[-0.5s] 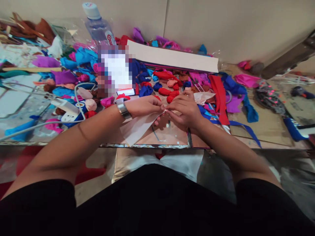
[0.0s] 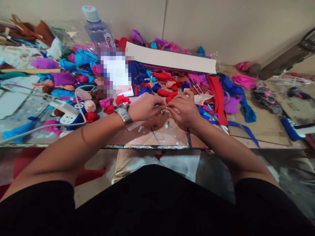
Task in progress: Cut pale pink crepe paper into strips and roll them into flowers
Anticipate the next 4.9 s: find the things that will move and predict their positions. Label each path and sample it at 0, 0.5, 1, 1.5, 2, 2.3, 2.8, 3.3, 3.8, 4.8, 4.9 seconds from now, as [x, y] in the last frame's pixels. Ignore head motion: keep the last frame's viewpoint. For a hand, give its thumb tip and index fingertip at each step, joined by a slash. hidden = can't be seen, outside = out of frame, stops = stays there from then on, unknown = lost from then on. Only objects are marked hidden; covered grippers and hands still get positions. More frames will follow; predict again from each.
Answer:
pale pink crepe paper strip: [163, 109] [167, 108] [167, 107] [167, 108] [166, 110] [165, 114] [158, 117] [155, 117] [157, 116] [151, 117] [151, 118]
left hand: [165, 108]/[161, 111] [167, 107]/[163, 108] [167, 106]/[162, 108] [166, 108]/[161, 111] [165, 112]/[162, 114] [167, 116]/[158, 119] [168, 116]/[160, 123] [168, 109]/[164, 120] [168, 110]/[161, 118] unknown

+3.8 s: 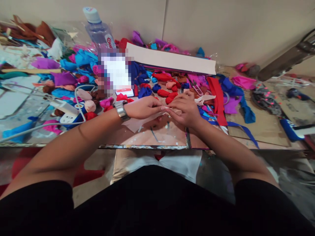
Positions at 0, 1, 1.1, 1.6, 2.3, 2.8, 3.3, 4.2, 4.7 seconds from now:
pale pink crepe paper strip: [157, 116] [151, 117] [151, 118] [168, 106] [161, 114] [162, 115] [166, 125] stops
right hand: [166, 109]/[167, 110] [167, 111]/[165, 109] [167, 110]/[165, 109] [169, 106]/[169, 105] [167, 110]/[166, 109] [159, 105]/[160, 104] [123, 95]/[132, 84] stops

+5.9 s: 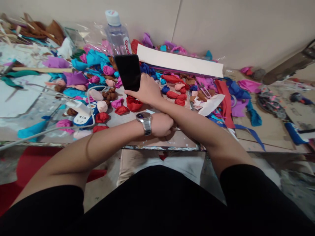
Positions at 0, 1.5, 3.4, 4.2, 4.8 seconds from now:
left hand: [170, 130]/[168, 129] [161, 135]/[160, 136] unknown
right hand: [124, 91]/[139, 79] [135, 94]/[136, 83] [141, 91]/[141, 86] [138, 80]/[139, 75] [138, 78]/[138, 74]

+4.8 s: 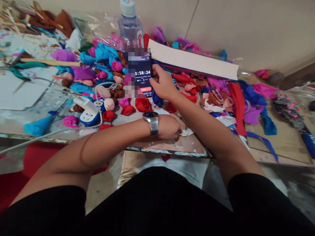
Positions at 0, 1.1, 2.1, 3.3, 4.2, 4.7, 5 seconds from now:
right hand: [148, 77]/[148, 72] [146, 66]/[149, 70] [148, 84]/[146, 74] [151, 88]/[148, 80] [152, 90]/[148, 79] [149, 93]/[148, 76] [147, 93]/[148, 78]

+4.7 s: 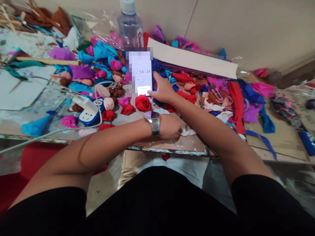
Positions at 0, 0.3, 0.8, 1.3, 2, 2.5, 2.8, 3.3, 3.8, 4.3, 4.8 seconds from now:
pale pink crepe paper strip: [187, 132] [187, 132] [187, 132] [189, 132] [182, 113] [181, 113] [180, 109] [178, 112] [176, 115] [170, 118] [168, 119]
red crepe paper rose: [143, 103] [143, 103] [143, 103] [143, 103] [143, 103] [143, 103] [143, 103] [143, 103] [143, 103] [151, 96] [159, 90]
dark blue crepe paper rose: [158, 102] [158, 102] [158, 102] [158, 102] [158, 102] [158, 102] [158, 102] [158, 102] [158, 102] [158, 102] [173, 97]
left hand: [176, 133]/[177, 133] [176, 133]/[178, 134] [177, 133]/[178, 134] [178, 130]/[177, 130] [181, 113]/[173, 119] [182, 112]/[177, 113] [177, 107]/[174, 110] [175, 113]/[171, 116] [178, 117]/[168, 121] [173, 107]/[161, 101] [167, 109]/[165, 107]
right hand: [149, 92]/[148, 75] [147, 92]/[148, 77] [151, 90]/[148, 78] [161, 84]/[159, 70] [186, 114]/[185, 112] [184, 114]/[183, 113] [182, 109]/[180, 108] [180, 114]/[179, 115] [177, 117]/[177, 117] stops

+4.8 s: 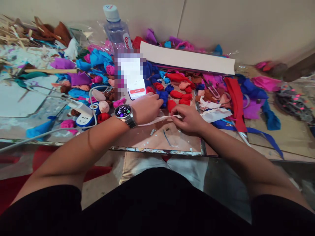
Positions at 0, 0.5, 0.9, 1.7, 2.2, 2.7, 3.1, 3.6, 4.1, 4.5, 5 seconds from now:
pale pink crepe paper strip: [161, 119] [159, 126] [177, 118] [169, 114] [166, 115] [166, 115] [164, 116] [166, 115] [165, 117] [158, 121] [158, 120]
red crepe paper rose: [150, 91] [157, 91] stops
dark blue crepe paper rose: [163, 97] [173, 92] stops
left hand: [161, 109]/[159, 108] [172, 111]/[174, 109] [176, 118]/[166, 115] [172, 115]/[164, 119] [173, 117]/[166, 124] [174, 119]/[169, 125] [174, 118]/[168, 126] [171, 117]/[166, 123] [173, 119]/[168, 125] [175, 118]/[172, 124] [174, 110]/[171, 119]

